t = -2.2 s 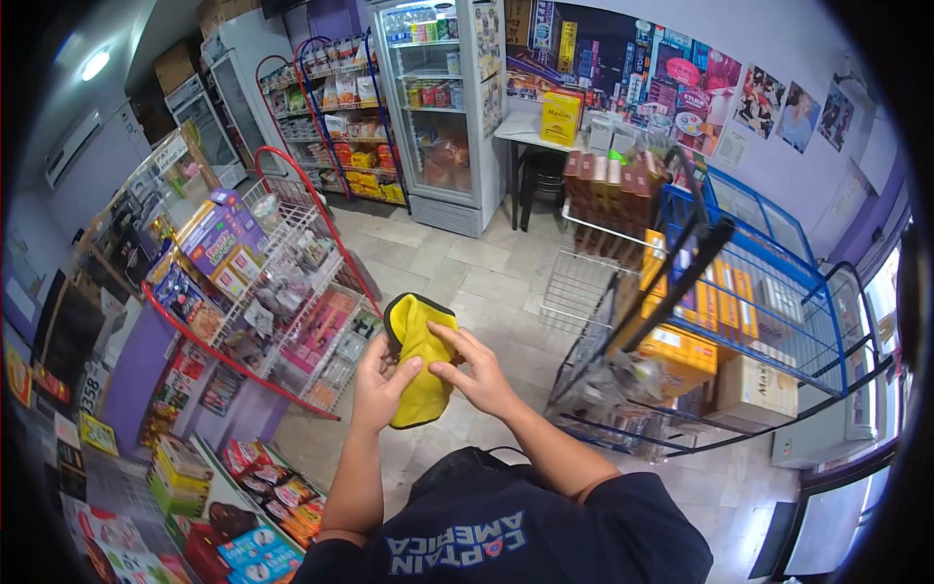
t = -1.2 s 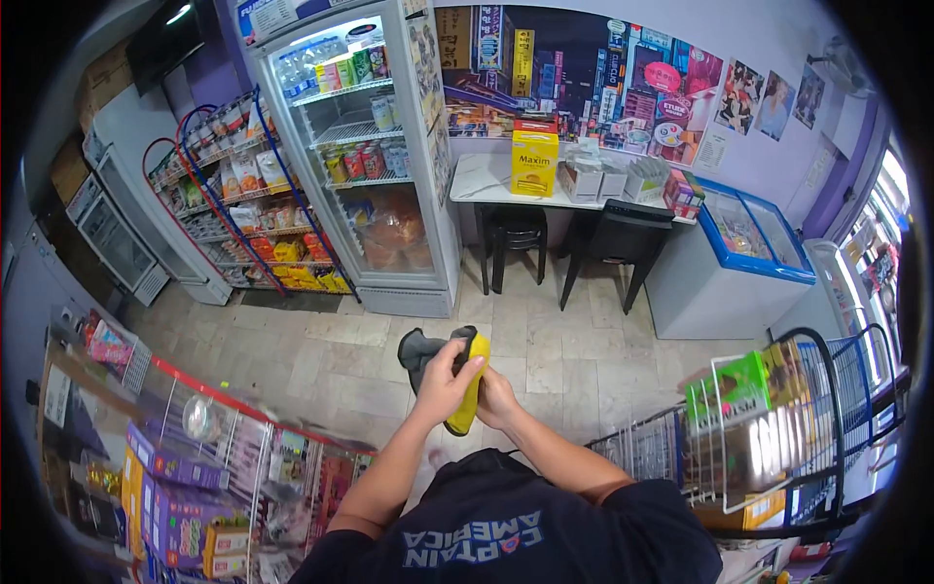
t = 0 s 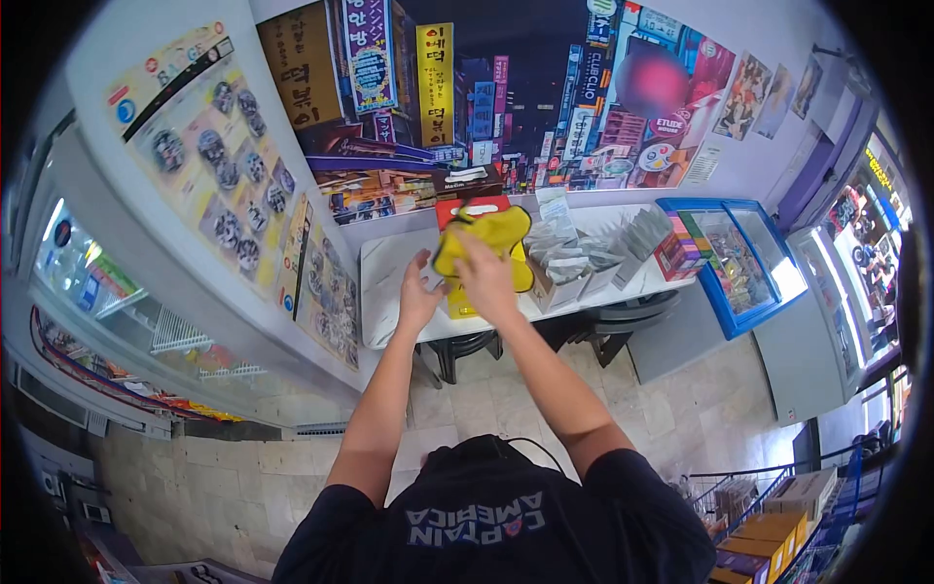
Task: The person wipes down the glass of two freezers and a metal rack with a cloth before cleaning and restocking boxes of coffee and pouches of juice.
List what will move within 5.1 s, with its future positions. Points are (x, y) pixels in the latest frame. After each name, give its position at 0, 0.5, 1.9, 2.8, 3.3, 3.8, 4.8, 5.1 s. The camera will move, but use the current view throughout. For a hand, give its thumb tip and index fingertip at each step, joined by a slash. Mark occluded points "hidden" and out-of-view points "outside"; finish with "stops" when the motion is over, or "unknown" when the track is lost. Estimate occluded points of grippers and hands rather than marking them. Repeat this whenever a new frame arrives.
yellow and gray cloth: (485, 244) (505, 225) (499, 244) (533, 229) (571, 186) (659, 342) (721, 489) (769, 479)
yellow Maxim coffee box: (473, 289) (474, 270) (478, 275) (480, 257) (498, 230) (608, 267) (809, 446) (845, 466)
left hand: (448, 285)/(427, 254) (466, 280)/(446, 233) (479, 285)/(455, 245) (478, 253)/(453, 220) (470, 230)/(453, 187) (561, 240)/(582, 204) (809, 427)/(828, 391) (856, 430)/(870, 413)
right hand: (460, 266)/(462, 233) (491, 253)/(490, 231) (494, 243)/(497, 227) (509, 256)/(525, 232) (569, 194)/(583, 178) (652, 308)/(643, 294) (753, 494)/(755, 473) (774, 479)/(780, 477)

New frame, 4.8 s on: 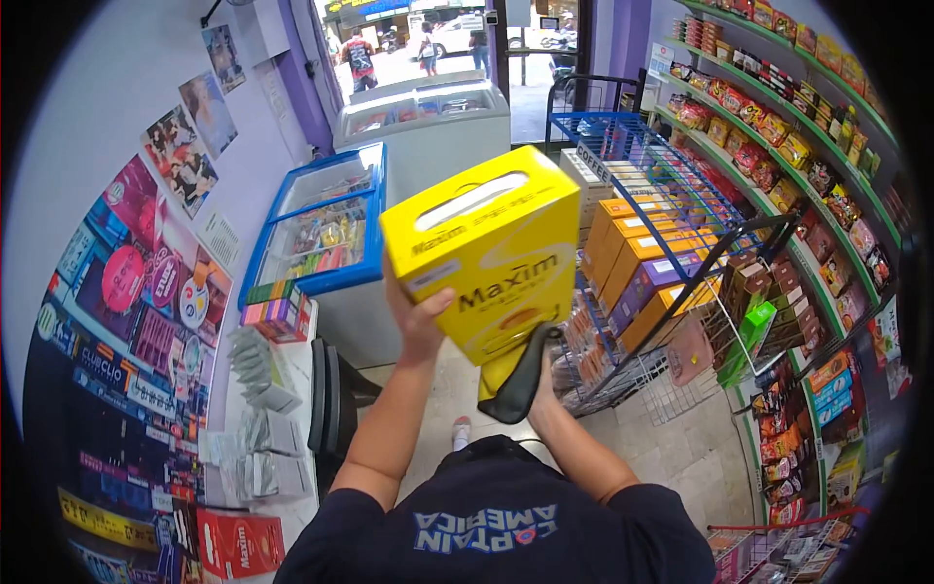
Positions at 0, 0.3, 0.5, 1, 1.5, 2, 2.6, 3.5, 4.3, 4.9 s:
yellow and gray cloth: (514, 380) (522, 308) (551, 281) (590, 321) (592, 306) (596, 336) (451, 384) (208, 554) (208, 527) (221, 566)
yellow Maxim coffee box: (490, 260) (543, 162) (594, 112) (700, 159) (699, 165) stops
red Maxim coffee box: (241, 545) (241, 545) (241, 545) (241, 545) (241, 545) (241, 545) (241, 545) (250, 538) (256, 547) (243, 520)
left hand: (444, 294)/(412, 238) (497, 170)/(488, 132) (546, 97)/(552, 77) (673, 103)/(696, 107) (672, 106)/(694, 112) (641, 169)/(649, 157) (372, 393)/(373, 387) (244, 565)/(212, 571) (242, 562)/(214, 573) (255, 558)/(221, 568)
right hand: (536, 331)/(510, 322) (524, 302)/(528, 283) (551, 291)/(562, 268) (584, 325)/(613, 313) (588, 312)/(615, 298) (599, 345)/(610, 317) (465, 386)/(450, 367) (218, 565)/(206, 551) (212, 543)/(194, 534) (226, 571)/(210, 567)

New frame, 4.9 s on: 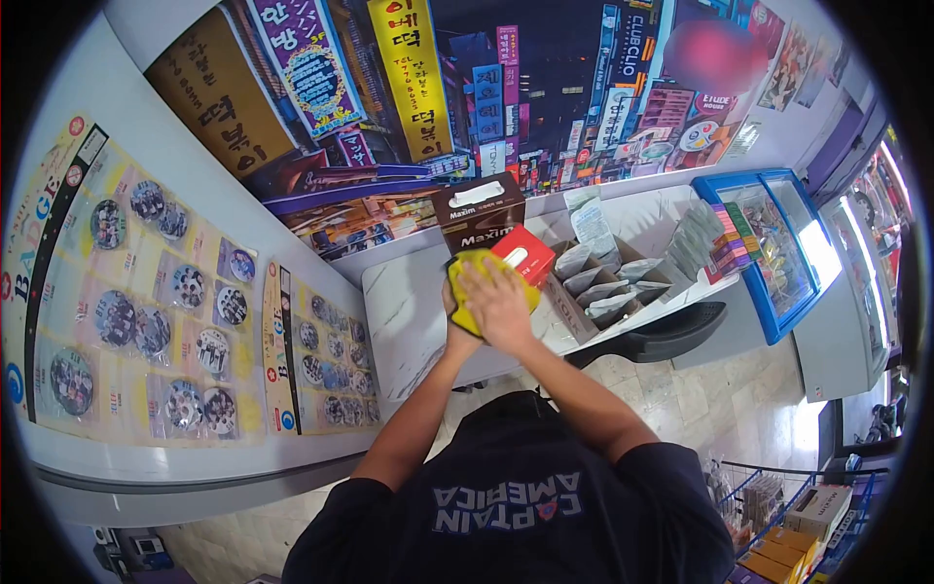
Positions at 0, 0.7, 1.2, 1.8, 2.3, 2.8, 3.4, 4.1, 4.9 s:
yellow and gray cloth: (483, 289) (556, 283) (633, 326) (713, 459) (763, 551) (796, 545) (793, 547) (810, 527) (778, 457)
red Maxim coffee box: (514, 266) (499, 260) (574, 282) (822, 429) (845, 515) hidden hidden hidden hidden
left hand: (497, 314)/(462, 275) (488, 266)/(441, 234) (477, 250)/(491, 195) (796, 393)/(815, 353) (850, 479)/(867, 458) unknown
right hand: (477, 296)/(469, 270) (528, 295)/(541, 264) (622, 272)/(599, 271) (760, 449)/(756, 423) (783, 556)/(792, 542) (792, 554)/(798, 552) (791, 556)/(792, 558) (806, 539)/(810, 535) (789, 463)/(788, 449)

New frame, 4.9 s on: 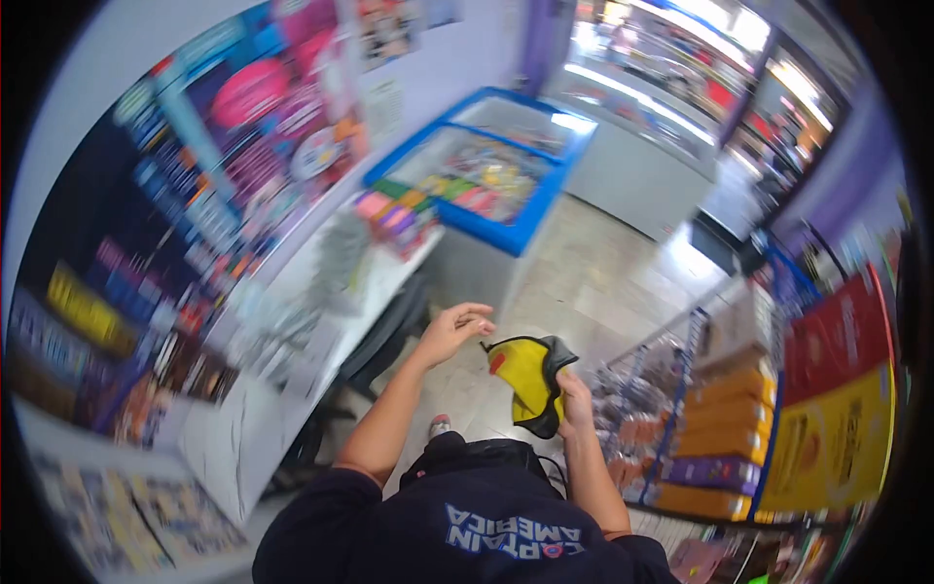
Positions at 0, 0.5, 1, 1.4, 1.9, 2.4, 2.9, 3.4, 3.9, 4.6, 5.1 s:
yellow and gray cloth: (533, 378) (275, 383) (210, 376) (178, 401) (177, 405) (190, 346) (171, 300) (277, 245) (536, 339) (637, 388) (742, 297)
brown Maxim coffee box: (194, 368) (194, 368) (192, 369) (204, 375) (206, 380) (195, 397) (156, 377) (223, 349) (422, 326) (716, 293) (802, 233)
left hand: (484, 325)/(490, 314) (194, 379)/(166, 364) (182, 387)/(154, 367) (210, 423)/(174, 412) (215, 425)/(178, 420) (185, 413)/(159, 417) (135, 395)/(111, 382) (156, 326)/(164, 271) (320, 256)/(356, 181) (698, 237)/(693, 176) (782, 208)/(788, 199)
right hand: (558, 372)/(545, 359) (283, 364)/(276, 357) (214, 366)/(211, 367) (185, 414)/(175, 401) (189, 426)/(178, 420) (194, 344)/(194, 332) (171, 317)/(178, 303) (280, 274)/(276, 269) (536, 354)/(499, 332) (667, 381)/(664, 366) (756, 294)/(757, 286)

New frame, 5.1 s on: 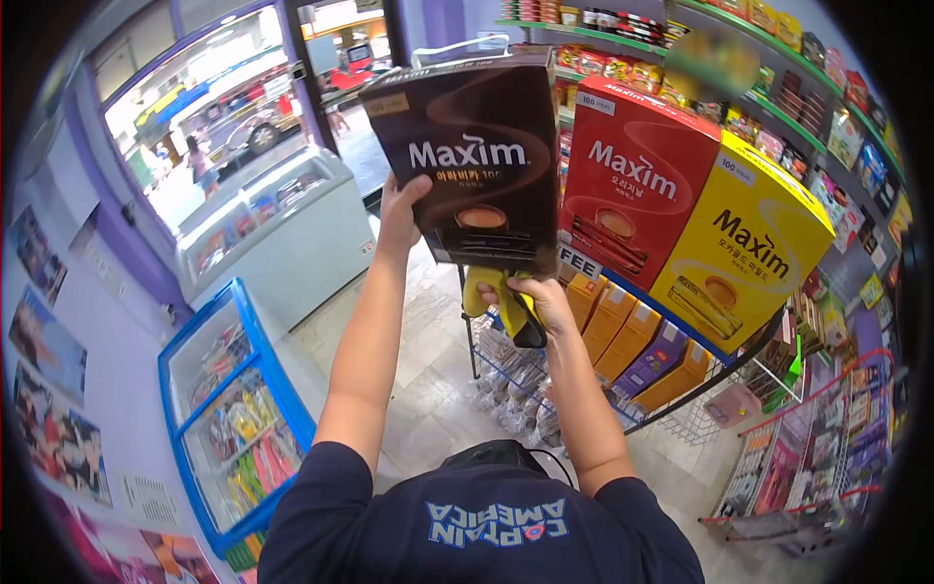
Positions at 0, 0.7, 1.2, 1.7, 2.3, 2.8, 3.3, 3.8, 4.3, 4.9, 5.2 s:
yellow and gray cloth: (504, 304) (513, 337) (501, 344) (507, 414) outside outside outside outside hidden hidden hidden
brown Maxim coffee box: (474, 164) (524, 143) (510, 153) (510, 153) (510, 153) (510, 153) hidden hidden hidden hidden hidden
left hand: (431, 183)/(423, 157) (486, 138)/(497, 124) (472, 171)/(468, 149) (424, 435)/(416, 417) outside outside unknown
right hand: (511, 286)/(498, 269) (518, 338)/(514, 321) (508, 343)/(498, 326) (515, 384)/(497, 391) outside outside outside unknown

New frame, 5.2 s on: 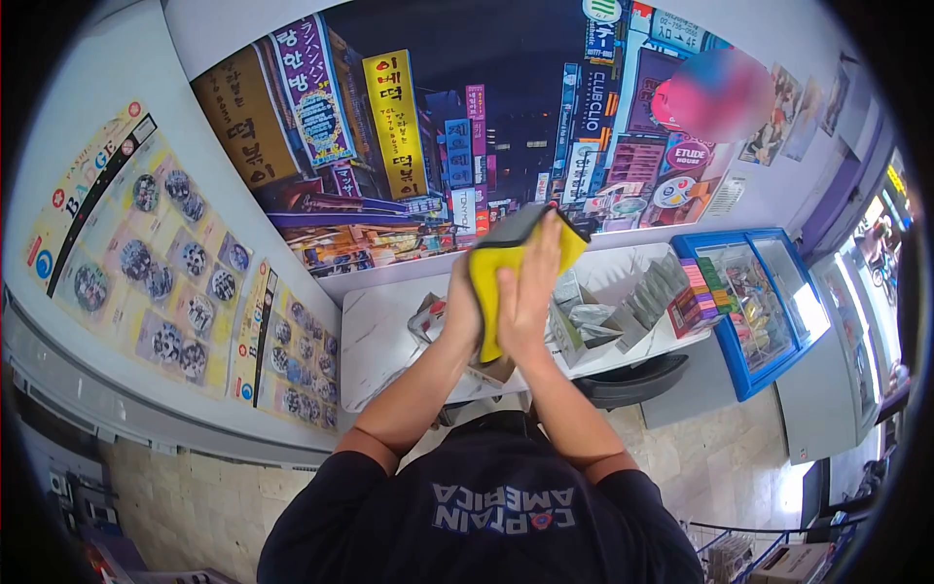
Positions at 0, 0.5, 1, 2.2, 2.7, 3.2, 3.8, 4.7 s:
yellow and gray cloth: (518, 270) (522, 325) (537, 318) (477, 272) (469, 270) (506, 297) (542, 314) (496, 286)
white and pink juice pouch: (533, 285) (494, 266) (480, 239) (464, 341) (418, 335) (389, 344) stops
white and pink juice pouch: (468, 334) (468, 334) (468, 334) (468, 334) (468, 334) (468, 334) (468, 332) (472, 291)
left hand: (482, 253)/(508, 236) (477, 233)/(501, 228) (477, 251)/(504, 226) (449, 276)/(483, 272) (415, 320)/(423, 321) (381, 341)/(380, 333) (471, 340)/(460, 332) (469, 276)/(486, 276)
right hand: (519, 253)/(539, 221) (506, 319)/(530, 287) (532, 298)/(540, 282) (460, 269)/(474, 235) (464, 250)/(472, 262) (531, 282)/(514, 284) (561, 302)/(553, 301) (495, 265)/(504, 255)

